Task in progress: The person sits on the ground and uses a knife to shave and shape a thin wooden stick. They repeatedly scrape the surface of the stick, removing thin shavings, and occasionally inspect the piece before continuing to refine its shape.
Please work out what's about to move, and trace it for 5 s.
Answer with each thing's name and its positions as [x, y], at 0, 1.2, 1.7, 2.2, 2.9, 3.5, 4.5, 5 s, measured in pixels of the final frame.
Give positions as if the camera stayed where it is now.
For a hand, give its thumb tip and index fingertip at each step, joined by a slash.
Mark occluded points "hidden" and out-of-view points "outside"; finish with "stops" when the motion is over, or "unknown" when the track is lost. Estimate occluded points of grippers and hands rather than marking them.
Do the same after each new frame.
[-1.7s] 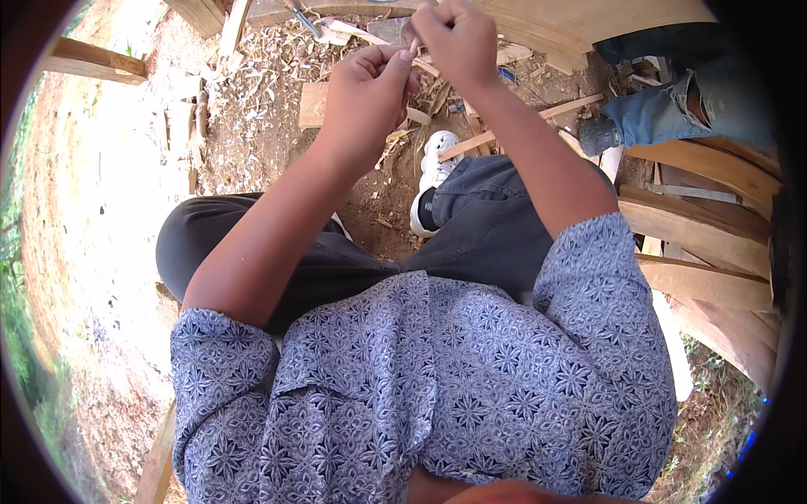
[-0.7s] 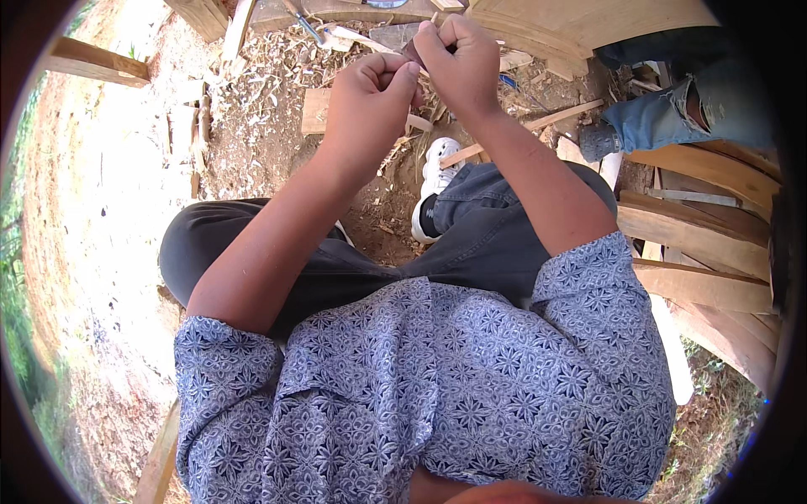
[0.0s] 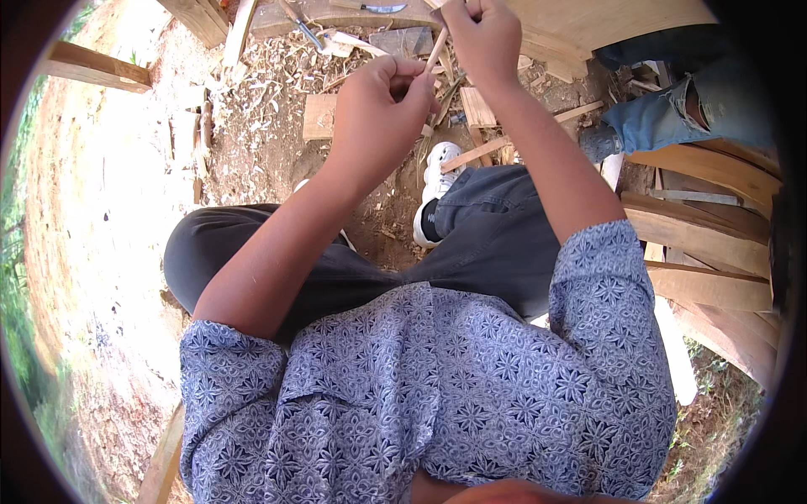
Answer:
folded dark sandpaper piece: [439, 16] [431, 36] [412, 54] [408, 64] [449, 8] [412, 49] [440, 11] [450, 6]
left hand: [432, 73]/[429, 72] [423, 86]/[425, 92] [415, 80]/[413, 70] [410, 82]/[402, 92] [426, 73]/[423, 88] [418, 78]/[412, 92] [428, 73]/[419, 82] [435, 71]/[425, 87]
right hand: outside/[464, 28] [433, 10]/[454, 40] [425, 14]/[443, 45] [416, 30]/[431, 53] [449, 0]/[465, 25] [424, 16]/[449, 42] [440, 5]/[457, 32] outside/[465, 25]

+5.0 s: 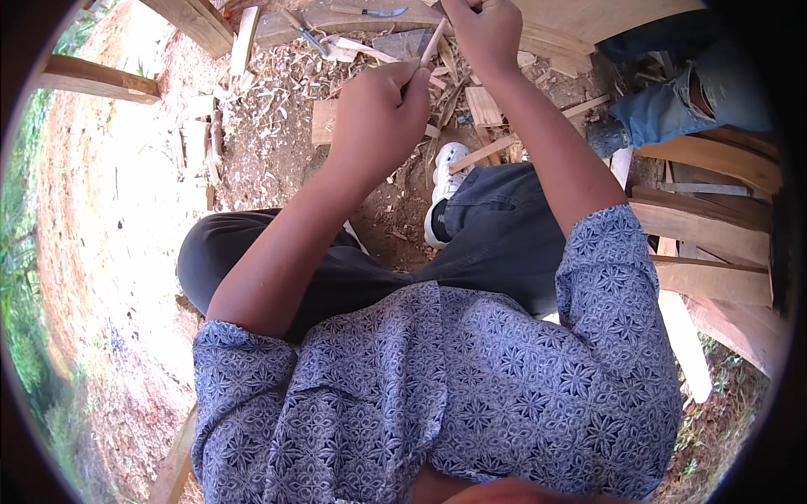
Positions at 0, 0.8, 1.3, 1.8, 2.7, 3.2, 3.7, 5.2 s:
thin wooden stick: [434, 42] [429, 37] [437, 37] [435, 38] [427, 44] [455, 20] [415, 20] outside
folded dark sandpaper piece: [440, 8] [430, 6] [434, 6] [437, 6] [430, 31] [517, 1] [451, 22] hidden
left hand: [428, 74]/[420, 90] [417, 75]/[408, 89] [422, 74]/[412, 93] [422, 74]/[412, 91] [414, 74]/[410, 63] [429, 66]/[436, 65] [386, 63]/[405, 86] outside
right hand: outside/[456, 26] outside/[440, 20] outside/[469, 7] outside/[460, 10] [431, 8]/[453, 41] outside/[533, 3] outside [439, 41]/[434, 38]

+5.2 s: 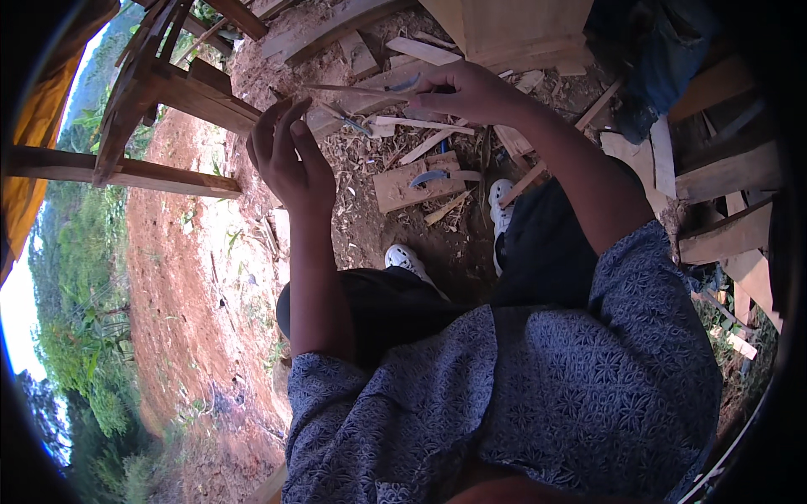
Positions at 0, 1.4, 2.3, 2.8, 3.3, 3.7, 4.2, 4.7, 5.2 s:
thin wooden stick: [359, 91] [422, 114] [397, 89] [406, 101] [405, 101] [399, 93] [403, 102] [398, 98] [405, 94]
folded dark sandpaper piece: hidden hidden [394, 110] [427, 97] [408, 102] [392, 106] hidden hidden hidden
left hand: [310, 120]/[307, 108] [387, 139]/[383, 131] [384, 123]/[398, 125] [394, 131]/[402, 135] [393, 136]/[397, 139] [387, 132]/[390, 130] [393, 136]/[395, 134] [389, 132]/[393, 129] [397, 129]/[401, 128]
right hand: [413, 109]/[416, 106] [426, 78]/[423, 82] [402, 114]/[397, 96] [415, 73]/[404, 69] [400, 125]/[377, 124] [405, 120]/[401, 116] [408, 112]/[398, 117] [402, 106]/[397, 113] [412, 71]/[405, 76]

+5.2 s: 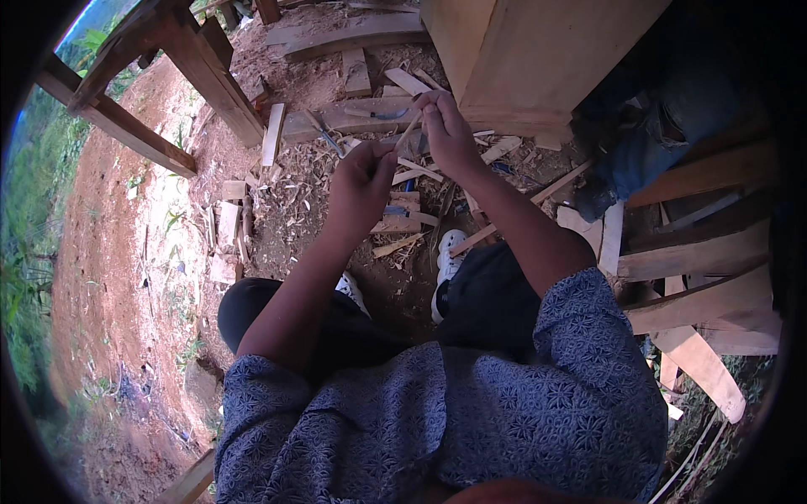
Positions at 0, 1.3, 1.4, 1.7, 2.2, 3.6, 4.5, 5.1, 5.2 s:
thin wooden stick: [411, 127] [414, 125] [413, 122] [417, 120] [424, 116] [381, 133] [371, 156] [391, 130] [394, 131]
left hand: [392, 159]/[395, 159] [396, 155]/[397, 154] [396, 158]/[397, 156] [399, 151]/[399, 152] [400, 150]/[401, 149] [360, 175]/[365, 200] [355, 183]/[361, 213] [365, 173]/[372, 203] [367, 172]/[373, 202]
right hand: [424, 108]/[415, 110] [412, 128]/[400, 130] [419, 119]/[409, 122] [433, 96]/[427, 98] [426, 109]/[416, 112] [392, 114]/[381, 113] [394, 119]/[382, 121] [373, 154]/[364, 154] [406, 103]/[396, 106]

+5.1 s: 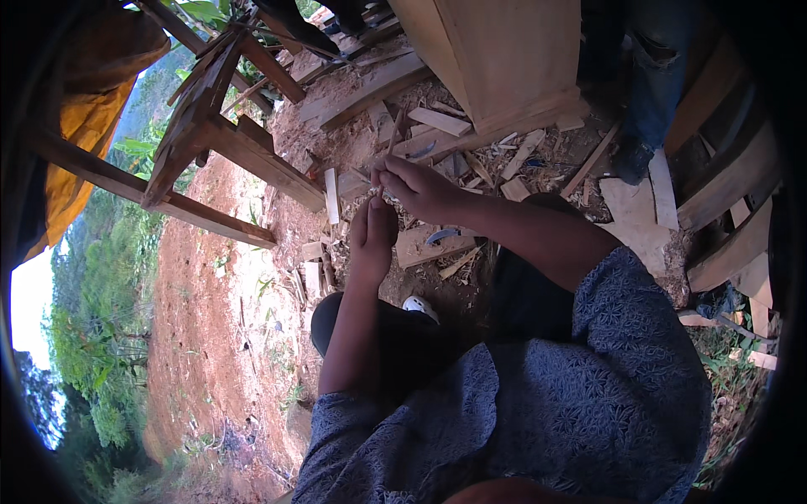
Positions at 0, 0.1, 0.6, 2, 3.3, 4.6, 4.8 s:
thin wooden stick: [385, 164] [387, 164] [395, 161] [379, 170] [389, 176] [388, 175] [401, 161]
left hand: [376, 200]/[390, 221] [377, 198]/[391, 220] [384, 202]/[396, 229] [383, 217]/[395, 235] [386, 213]/[393, 227] [386, 215]/[395, 225] [394, 216]/[399, 229]
right hand: [381, 185]/[377, 187] [394, 140]/[390, 145] [404, 119]/[395, 121] [389, 168]/[370, 168] [398, 170]/[378, 167] [391, 184]/[372, 185] [455, 111]/[450, 106]

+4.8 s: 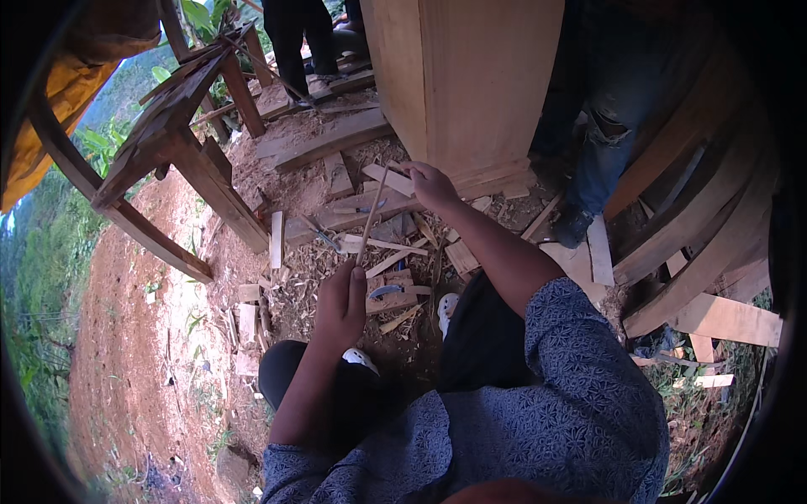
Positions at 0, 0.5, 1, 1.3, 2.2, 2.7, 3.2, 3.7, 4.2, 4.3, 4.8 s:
thin wooden stick: [373, 214] [397, 229] [331, 305] [326, 317] [300, 313] [337, 260] [356, 267] [317, 228] [309, 211] [317, 202] [346, 193]
folded dark sandpaper piece: hidden hidden [365, 272] [350, 299] [316, 294] [358, 271] [346, 255] [334, 241] [327, 220] [335, 211] [361, 203]
thin wooden stick: hidden [567, 328] [567, 328] [567, 328] [575, 263] [420, 225] [361, 264] [322, 226] [307, 217] [313, 210] [342, 202]
left hand: [362, 266]/[362, 280] [387, 288]/[388, 291] [350, 312]/[361, 313] [355, 313]/[362, 288] [309, 304]/[332, 299] [356, 259]/[379, 268] [386, 300]/[385, 293] [334, 242]/[342, 246] [321, 216]/[333, 233] [329, 209]/[341, 224] [360, 199]/[364, 210]
right hand: [419, 172]/[414, 166] [404, 238]/[403, 230] [362, 278]/[362, 264] [366, 309]/[366, 285] [577, 272]/[577, 270] [404, 194]/[391, 201] [353, 279]/[353, 278] [391, 182]/[394, 183] [478, 232]/[480, 231] [481, 235]/[482, 234] [485, 233]/[486, 227]

